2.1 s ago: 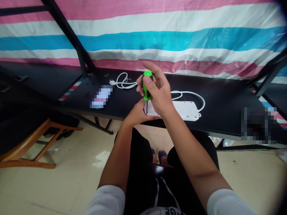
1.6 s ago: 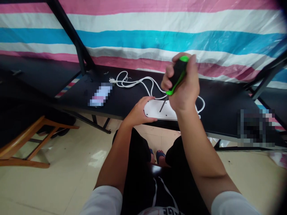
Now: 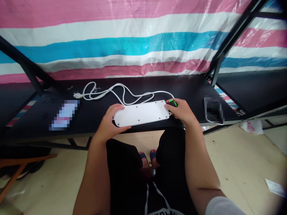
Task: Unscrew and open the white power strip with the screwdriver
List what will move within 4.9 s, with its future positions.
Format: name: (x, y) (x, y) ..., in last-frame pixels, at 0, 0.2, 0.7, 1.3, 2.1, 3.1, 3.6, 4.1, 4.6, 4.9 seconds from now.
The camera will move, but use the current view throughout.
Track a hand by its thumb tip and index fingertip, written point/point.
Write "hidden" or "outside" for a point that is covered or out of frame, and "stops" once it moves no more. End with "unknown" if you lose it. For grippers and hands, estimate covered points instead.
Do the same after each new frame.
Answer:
green and black screwdriver: (177, 107) (177, 107) (205, 79) (166, 77) (160, 78) (164, 78) (161, 80) (162, 79) (161, 79) (159, 78)
right hand: (165, 106)/(165, 104) (166, 105)/(165, 104) (253, 43)/(219, 65) (185, 52)/(169, 69) (176, 50)/(157, 66) (181, 53)/(160, 59) (174, 54)/(157, 63) (169, 56)/(161, 64) (167, 58)/(159, 64) (168, 58)/(154, 68)

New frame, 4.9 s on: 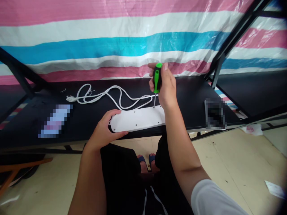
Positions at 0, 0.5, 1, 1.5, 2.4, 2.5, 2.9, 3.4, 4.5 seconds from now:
green and black screwdriver: (157, 83) (173, 81) (167, 83) (169, 84) (184, 101) (179, 103) (175, 100) stops
right hand: (167, 62)/(151, 71) (183, 56)/(174, 69) (178, 58)/(164, 72) (191, 55)/(163, 69) (184, 91)/(187, 85) (180, 95)/(180, 90) (173, 104)/(173, 95) (162, 126)/(158, 105) (162, 125)/(159, 103)

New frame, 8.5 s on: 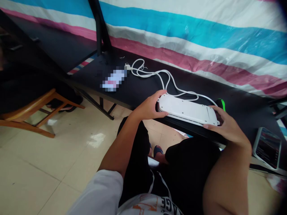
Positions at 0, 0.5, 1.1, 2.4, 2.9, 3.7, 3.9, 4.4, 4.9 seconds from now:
green and black screwdriver: (222, 106) (222, 106) (222, 106) (264, 94) (204, 81) (182, 91) (181, 92) (180, 91) (178, 91)
right hand: (202, 125)/(206, 108) (202, 125)/(208, 107) (200, 127)/(214, 105) (262, 88)/(269, 79) (251, 45)/(209, 63) (217, 69)/(177, 78) (195, 71)/(186, 81) (186, 69)/(181, 80) (177, 80)/(176, 83)

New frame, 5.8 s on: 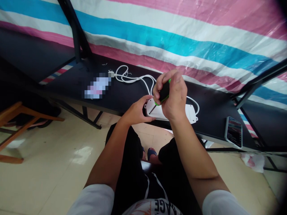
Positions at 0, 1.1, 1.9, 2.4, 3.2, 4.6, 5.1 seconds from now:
green and black screwdriver: (162, 95) (159, 95) (223, 84) (207, 118) stops
white power strip back cover: hidden hidden hidden hidden (172, 110) (180, 83) (182, 86)
left hand: (154, 119)/(153, 99) (154, 119)/(154, 99) (154, 118)/(154, 99) (154, 116)/(154, 98) (154, 117)/(153, 98) (169, 73)/(164, 79) (173, 77)/(170, 81)
right hand: (186, 67)/(165, 84) (177, 67)/(162, 77) (270, 54)/(247, 61) (203, 106)/(204, 105) (188, 122)/(187, 106) (198, 80)/(194, 84) (196, 82)/(193, 85)

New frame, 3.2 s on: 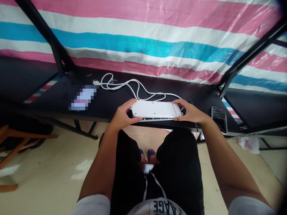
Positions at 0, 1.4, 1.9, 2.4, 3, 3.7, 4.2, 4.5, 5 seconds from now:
white power strip body with cord: (157, 119) (157, 119) (157, 119) (157, 119) (157, 119) (155, 115) (156, 112) stops
white power strip back cover: (157, 109) (163, 83) (166, 85) (164, 87) stops
left hand: (141, 119)/(138, 101) (150, 75)/(147, 81) (157, 78)/(154, 82) (150, 83)/(148, 83) (146, 90)/(148, 82) (141, 127)/(139, 106) (140, 121)/(141, 103) stops
right hand: (174, 119)/(172, 103) (178, 77)/(175, 81) (178, 80)/(176, 82) (176, 84)/(177, 85) (175, 87)/(175, 85) (174, 89)/(173, 88) (185, 79)/(186, 77) (179, 96)/(180, 98) (167, 108)/(168, 109)

